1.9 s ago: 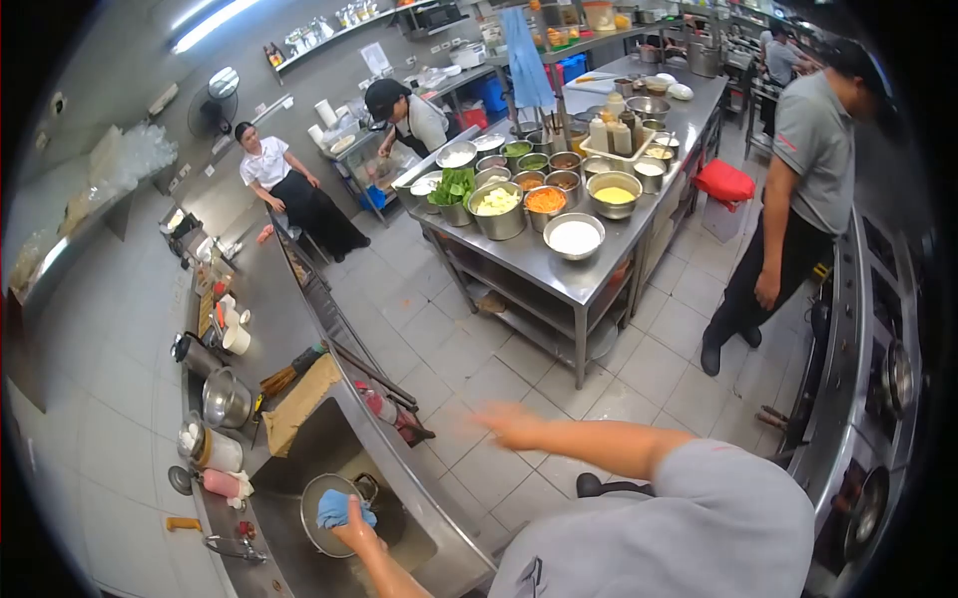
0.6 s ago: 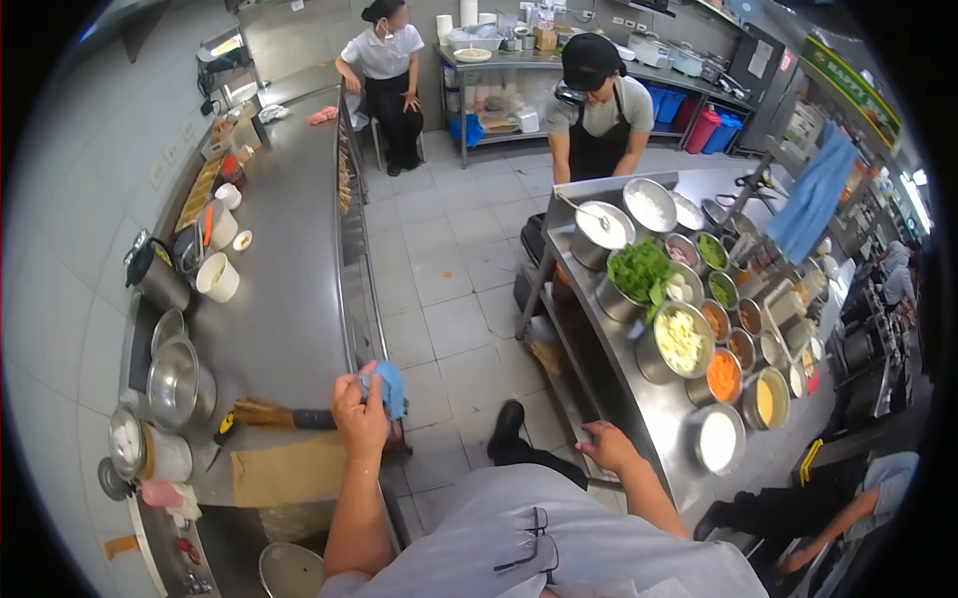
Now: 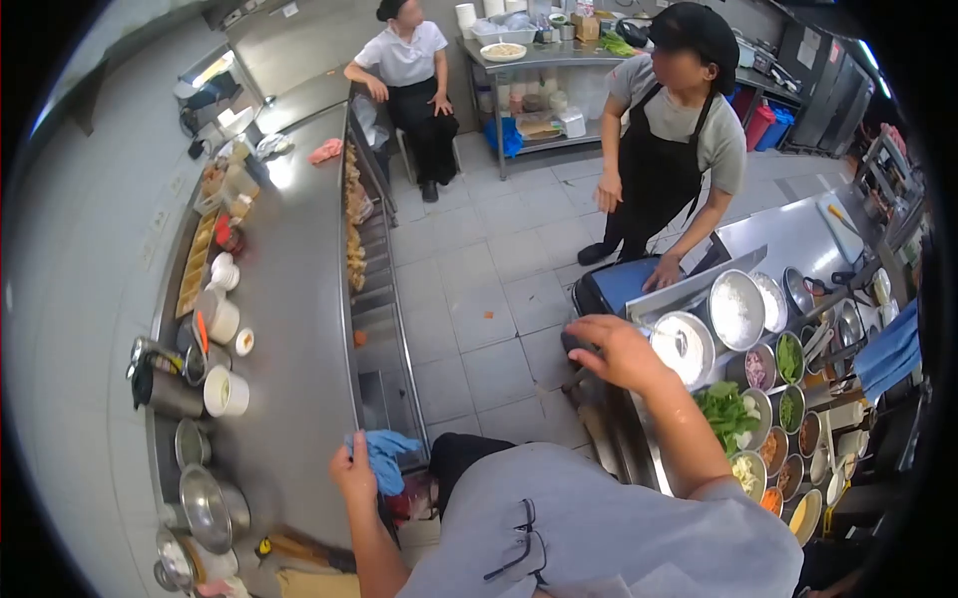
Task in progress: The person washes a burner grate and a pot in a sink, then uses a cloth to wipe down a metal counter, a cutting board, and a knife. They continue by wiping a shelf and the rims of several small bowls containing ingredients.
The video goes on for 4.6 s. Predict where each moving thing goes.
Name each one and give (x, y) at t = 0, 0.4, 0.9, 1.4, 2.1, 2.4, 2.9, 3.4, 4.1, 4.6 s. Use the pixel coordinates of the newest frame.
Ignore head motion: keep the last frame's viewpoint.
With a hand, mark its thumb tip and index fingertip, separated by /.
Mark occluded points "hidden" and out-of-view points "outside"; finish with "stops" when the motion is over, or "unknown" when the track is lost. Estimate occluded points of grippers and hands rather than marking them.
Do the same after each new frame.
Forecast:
blue cleaning cloth: (386, 456) (394, 308) (477, 164) (594, 138) (671, 107) (707, 101) (756, 105) (771, 104) (823, 127) (862, 169)
left hand: (358, 431)/(370, 442) (382, 283)/(389, 293) (477, 143)/(477, 151) (599, 120)/(597, 128) (672, 99)/(671, 105) (721, 88)/(723, 96) (752, 79)/(757, 84) (773, 85)/(778, 90) (826, 122)/(827, 127) (858, 164)/(862, 167)
right hand: (580, 352)/(578, 327) (640, 250)/(654, 249) (658, 220)/(671, 230) (689, 190)/(698, 196) (690, 133)/(691, 138) (705, 115)/(707, 119) (761, 127)/(761, 131) (773, 122)/(772, 125) (834, 195)/(842, 201) (840, 197)/(844, 201)

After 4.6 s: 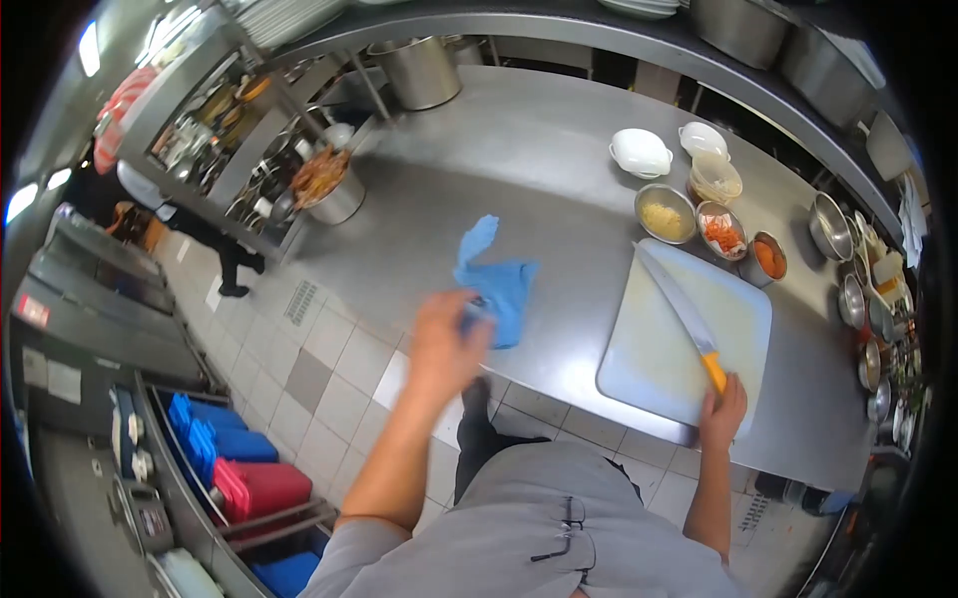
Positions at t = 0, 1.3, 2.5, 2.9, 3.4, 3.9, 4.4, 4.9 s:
blue cleaning cloth: (497, 292) (543, 337) (536, 456) (542, 427) (563, 399) (579, 344) (583, 351) (591, 389)
chef's knife with orange handle: (689, 321) (602, 374) (624, 462) (571, 474) (516, 509) outside outside outside
left hand: (482, 325)/(473, 292) (548, 325)/(565, 334) (547, 452)/(559, 457) (514, 435)/(543, 429) (575, 395)/(591, 379) (568, 340)/(580, 315) (575, 349)/(584, 321) (587, 398)/(590, 370)
right hand: (714, 388)/(731, 371) (513, 417)/(525, 438) (494, 451)/(501, 478) (517, 500)/(540, 512) (483, 566)/(484, 570) outside outside outside

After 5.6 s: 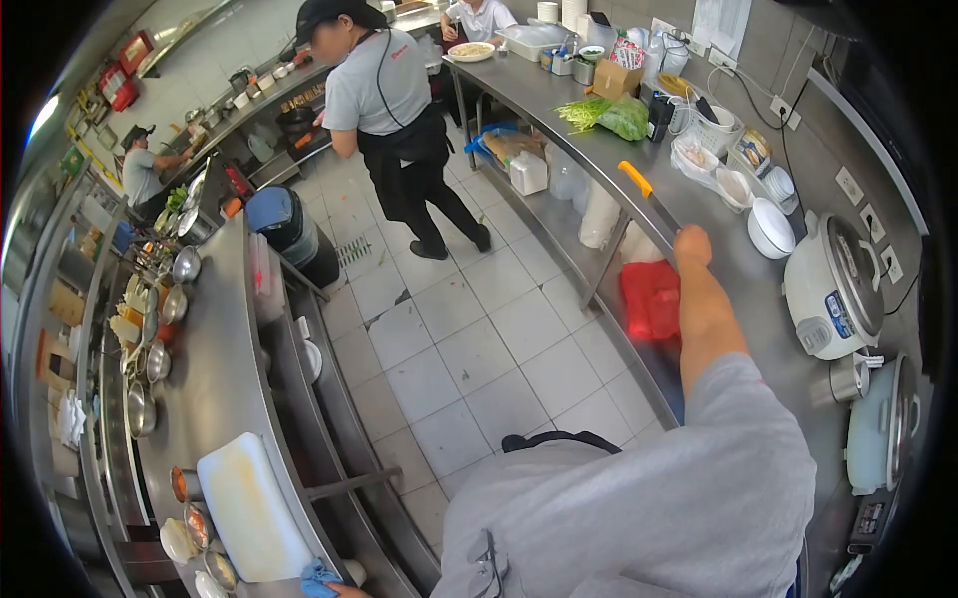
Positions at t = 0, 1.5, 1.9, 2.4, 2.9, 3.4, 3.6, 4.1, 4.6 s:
blue cleaning cloth: hidden (324, 569) (323, 569) (320, 564) (317, 577) (418, 533) (389, 527) (205, 458) (231, 395)
chef's knife with orange handle: (659, 209) (661, 221) (665, 209) (654, 184) stops
right hand: (680, 229)/(683, 231) (681, 228)/(681, 234) (682, 221)/(684, 227) (622, 277)/(639, 252) (595, 411)/(606, 406) (548, 390)/(556, 386) (535, 405)/(542, 399) (526, 445)/(537, 439) (507, 442)/(521, 440)

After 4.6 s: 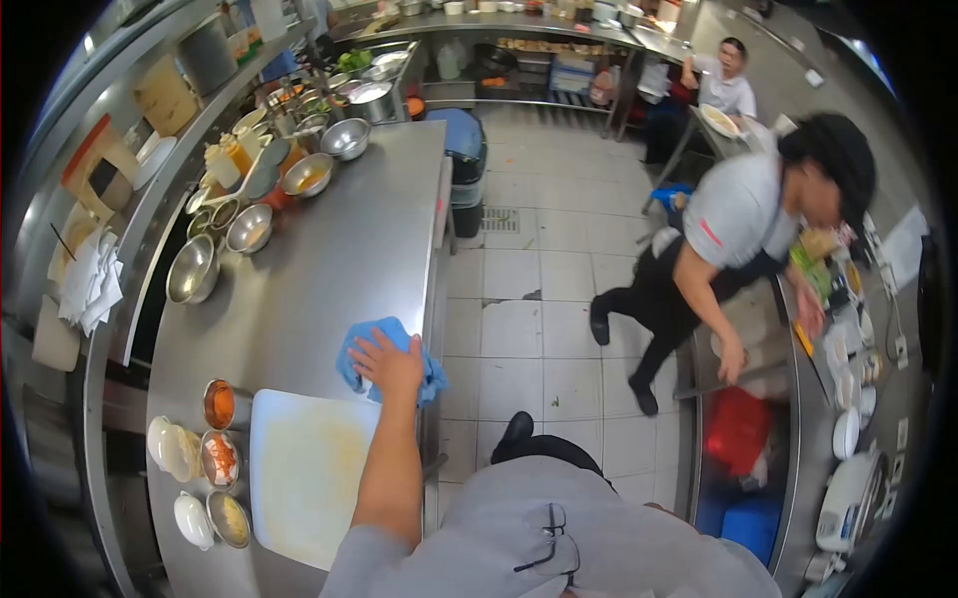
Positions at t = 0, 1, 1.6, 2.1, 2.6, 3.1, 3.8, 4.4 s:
blue cleaning cloth: (389, 356) (377, 162) (388, 306) (643, 370) (605, 483) outside outside outside
left hand: (414, 335)/(373, 325) (393, 144)/(379, 141) (420, 307)/(390, 292) (641, 367)/(638, 370) (602, 492)/(589, 493) outside outside outside
right hand: (625, 509)/(631, 510) (586, 288)/(595, 292) (499, 175)/(501, 176) (505, 242)/(503, 244) (496, 426)/(487, 426) outside outside outside

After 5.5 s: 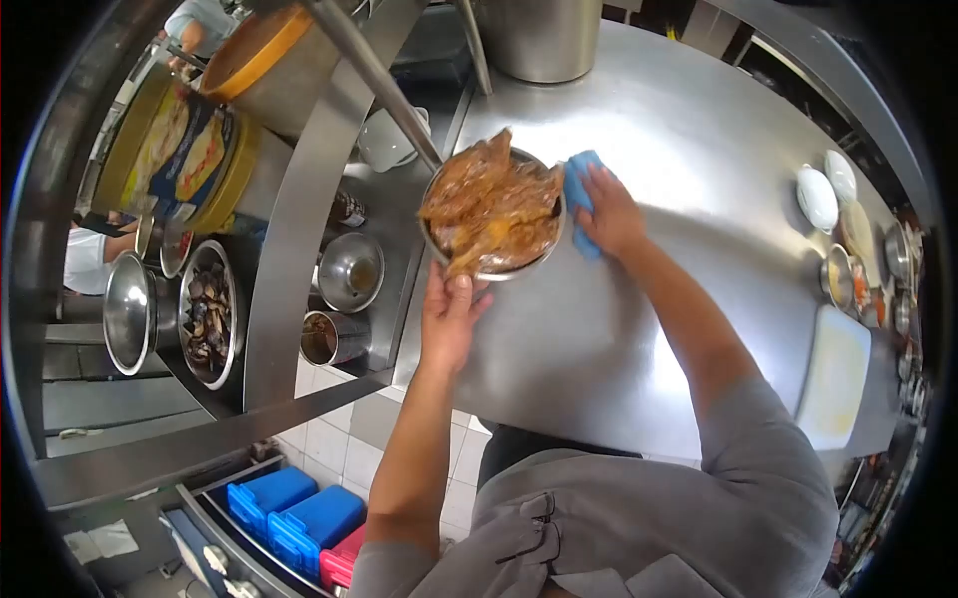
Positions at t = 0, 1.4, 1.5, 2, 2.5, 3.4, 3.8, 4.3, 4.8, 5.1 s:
blue cleaning cloth: (585, 199) (650, 447) (714, 453) (732, 502) (761, 440) (787, 480) (794, 546) (795, 537) (814, 544) (801, 530)
steel pot of marinated meat: (493, 209) (518, 191) stops
left hand: (463, 273)/(453, 252) (469, 486)/(468, 453) (484, 501)/(483, 468) (614, 506)/(620, 475) (788, 410)/(782, 418) (782, 492)/(792, 470) (796, 540)/(804, 528) (820, 542)/(822, 534) (833, 562)/(842, 550) (821, 494)/(824, 480)
right hand: (582, 205)/(584, 172) (649, 463)/(654, 449) (708, 468)/(720, 454) (741, 494)/(734, 491) (709, 537)/(720, 533) (682, 560)/(675, 561) (796, 556)/(800, 537) (770, 551)/(777, 541) (781, 541)/(782, 536) (792, 557)/(792, 554)

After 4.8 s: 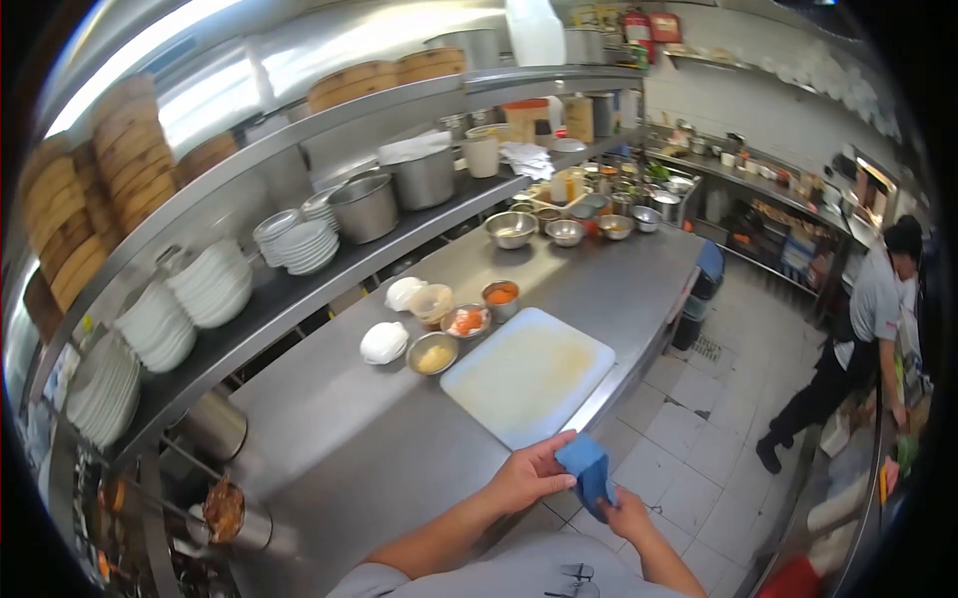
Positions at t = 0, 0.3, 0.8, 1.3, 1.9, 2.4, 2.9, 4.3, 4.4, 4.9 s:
blue cleaning cloth: (588, 471) (571, 485) (582, 484) (588, 467) (654, 453) (696, 453) (696, 339) (629, 58) (622, 69) (569, 69)
left hand: (570, 464)/(579, 441) (505, 468)/(497, 460) (537, 486)/(541, 485) (540, 471)/(539, 455) (593, 438)/(596, 418) (651, 439)/(654, 438) (648, 330)/(656, 330) (631, 72)/(632, 60) (623, 80)/(627, 68) (565, 80)/(573, 63)
right hand: (594, 503)/(598, 497) (634, 484)/(634, 482) (617, 485)/(597, 490) (644, 471)/(640, 469) (712, 473)/(717, 459) (743, 455)/(730, 454) (738, 331)/(730, 328) (701, 276)/(695, 274) (699, 282)/(692, 280) (684, 268)/(687, 271)

